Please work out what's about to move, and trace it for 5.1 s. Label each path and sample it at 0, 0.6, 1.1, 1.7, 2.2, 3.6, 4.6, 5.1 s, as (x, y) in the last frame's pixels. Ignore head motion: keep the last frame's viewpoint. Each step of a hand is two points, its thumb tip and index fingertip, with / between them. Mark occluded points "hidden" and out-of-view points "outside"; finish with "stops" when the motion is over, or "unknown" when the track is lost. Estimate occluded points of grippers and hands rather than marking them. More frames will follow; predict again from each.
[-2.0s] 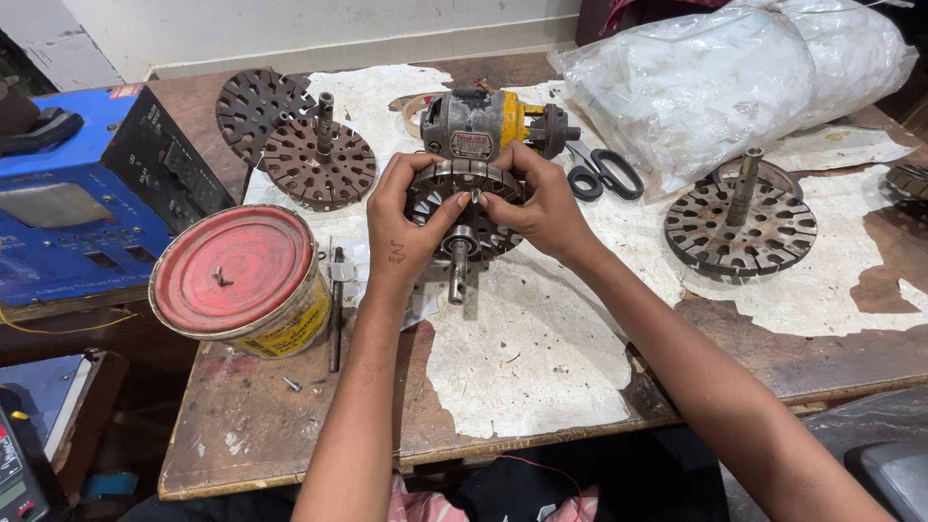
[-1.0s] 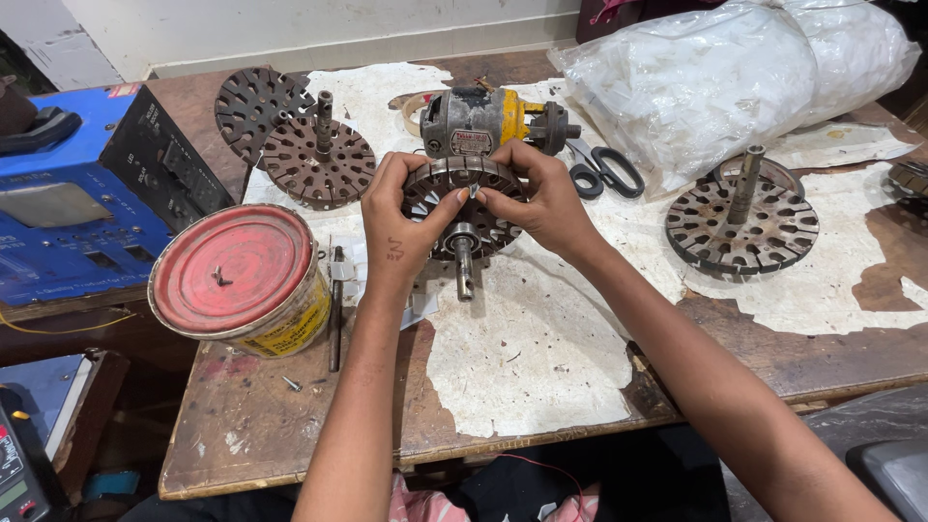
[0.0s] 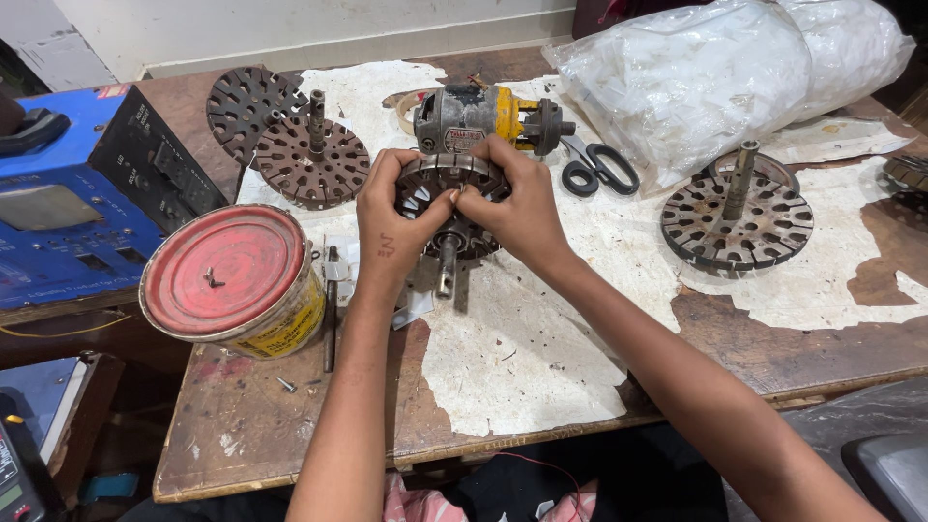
slotted metal fan stator with shaft and bearing: (454, 210) (461, 214) (464, 217) (460, 212) (457, 210) (479, 213) stops
left hand: (454, 193)/(426, 169) (462, 192)/(427, 174) (463, 207)/(434, 167) (472, 196)/(426, 162) (460, 194)/(427, 153) (475, 187)/(427, 196) (469, 182)/(429, 186) (468, 181)/(421, 199)
right hand: (464, 193)/(478, 173) (506, 148)/(480, 170) (487, 195)/(479, 185) (527, 161)/(520, 162) (503, 175)/(496, 162) (488, 178)/(490, 160) (486, 181)/(486, 159) (483, 189)/(483, 163)

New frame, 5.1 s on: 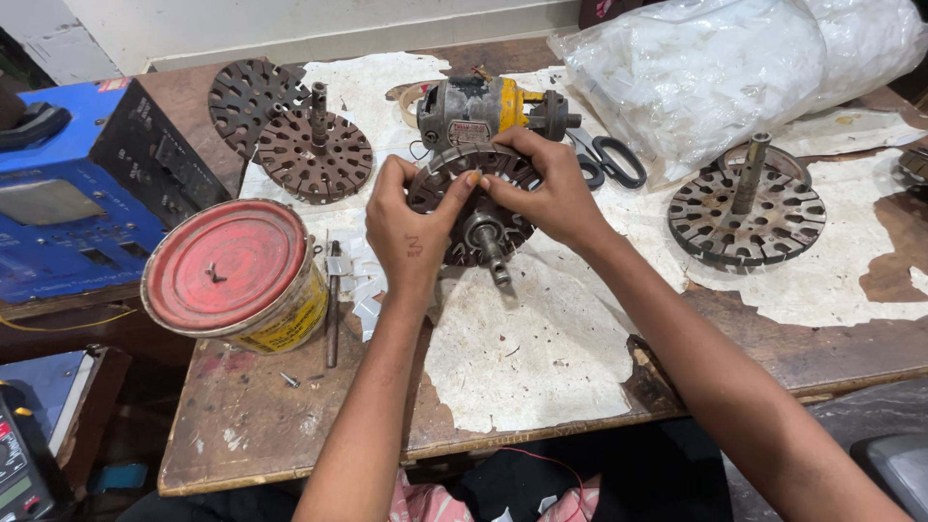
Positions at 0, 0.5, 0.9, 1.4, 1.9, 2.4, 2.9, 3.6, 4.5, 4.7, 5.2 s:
left hand: (472, 175)/(424, 193) (471, 178)/(431, 179) (469, 177)/(431, 185) (473, 178)/(426, 183) (469, 179)/(437, 163) (471, 190)/(449, 164) (487, 196)/(465, 157) (474, 177)/(434, 155) (460, 176)/(422, 166) (465, 174)/(430, 169) (467, 172)/(432, 157)
right hand: (487, 183)/(487, 156) (487, 177)/(487, 152) (488, 184)/(496, 168) (486, 185)/(492, 168) (482, 184)/(490, 157) (502, 171)/(493, 175) (491, 168)/(483, 174) (531, 180)/(527, 174) (472, 179)/(485, 144) (478, 179)/(488, 146) (482, 172)/(488, 147)

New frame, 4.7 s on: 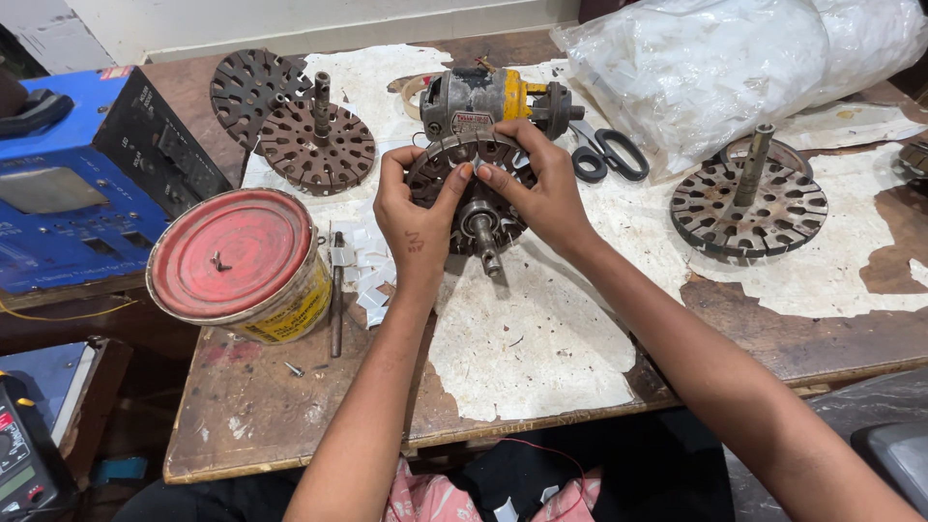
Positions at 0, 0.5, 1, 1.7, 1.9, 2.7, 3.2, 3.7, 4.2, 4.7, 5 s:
slotted metal fan stator with shaft and bearing: (471, 199) (472, 198) (477, 197) (481, 206) (483, 208) (485, 213) (472, 200) (451, 192) (476, 192) stops
left hand: (467, 167)/(432, 162) (469, 165)/(434, 149) (468, 167)/(437, 155) (487, 188)/(450, 173) (490, 190)/(451, 175) (497, 204)/(462, 176) (471, 178)/(439, 167) (430, 166)/(420, 155) (459, 172)/(448, 140) (464, 168)/(454, 163) (465, 167)/(451, 168)
right hand: (480, 172)/(490, 139) (484, 165)/(490, 140) (483, 166)/(496, 139) (502, 152)/(488, 161) (501, 158)/(484, 162) (537, 105)/(527, 124) (536, 187)/(524, 158) (477, 172)/(473, 153) (498, 158)/(497, 139) (482, 164)/(502, 162) (478, 165)/(502, 163)

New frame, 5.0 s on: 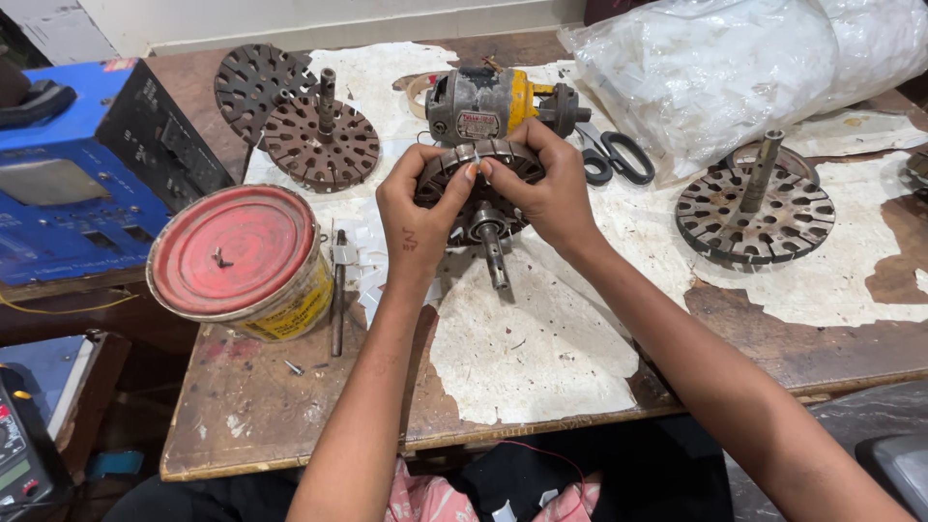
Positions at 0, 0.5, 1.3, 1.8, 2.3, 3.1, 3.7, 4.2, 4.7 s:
left hand: (470, 167)/(456, 167) (462, 159)/(443, 161) (459, 166)/(449, 162) (470, 170)/(455, 173) (474, 175)/(466, 159) (474, 176)/(464, 153) stops
right hand: (483, 165)/(507, 164) (468, 159)/(502, 147) (474, 164)/(504, 158) (545, 135)/(494, 139) (496, 163)/(486, 148) (496, 159)/(493, 163) (499, 157)/(494, 157) (493, 164)/(485, 157) (502, 158)/(489, 156)

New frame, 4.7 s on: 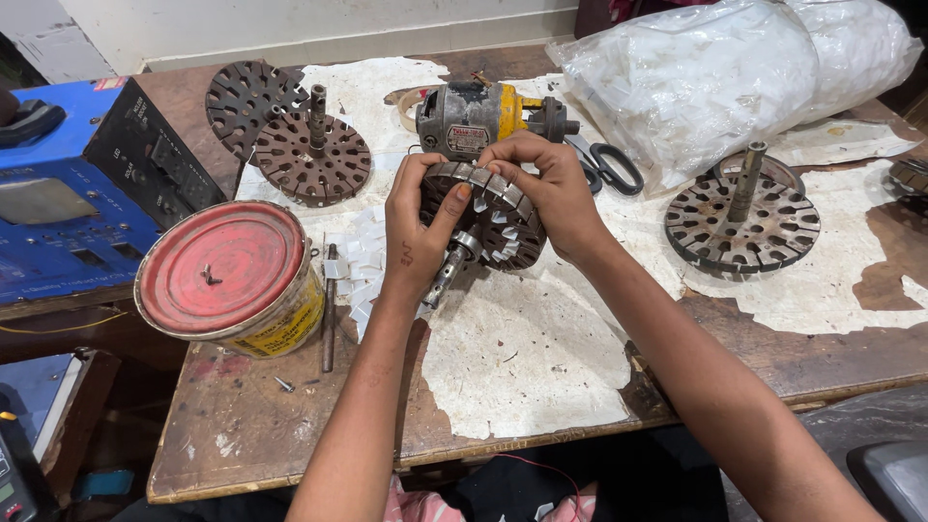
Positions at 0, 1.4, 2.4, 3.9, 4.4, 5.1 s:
slotted metal fan stator with shaft and bearing: (481, 218) (467, 210) (464, 212) (478, 210) (470, 210) (478, 209)
left hand: (468, 183)/(450, 169) (449, 174)/(427, 180) (459, 183)/(447, 144) (464, 190)/(448, 163) stops
right hand: (493, 170)/(480, 169) (516, 206)/(520, 192) (474, 189)/(481, 162) (473, 196)/(498, 164) (474, 197)/(493, 172) (476, 192)/(498, 154)

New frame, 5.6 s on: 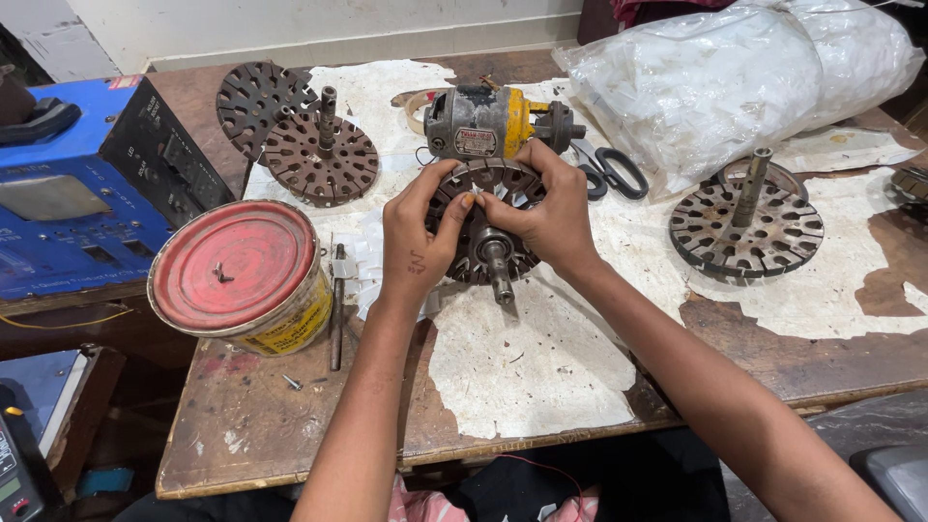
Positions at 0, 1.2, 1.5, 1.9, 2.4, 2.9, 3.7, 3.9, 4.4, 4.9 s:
left hand: (469, 192)/(459, 166) (482, 199)/(473, 173) (496, 203)/(449, 162) (484, 197)/(470, 165) (498, 205)/(483, 170) (482, 198)/(462, 176) (466, 191)/(441, 173) (461, 191)/(443, 166) (479, 205)/(467, 175) (477, 202)/(452, 196)
right hand: (487, 200)/(505, 179) (534, 157)/(511, 175) (511, 161)/(484, 176) (501, 179)/(481, 176) (507, 173)/(506, 187) (515, 168)/(519, 170) (483, 210)/(480, 176) (475, 214)/(478, 172) (496, 209)/(484, 180) (486, 205)/(486, 186)

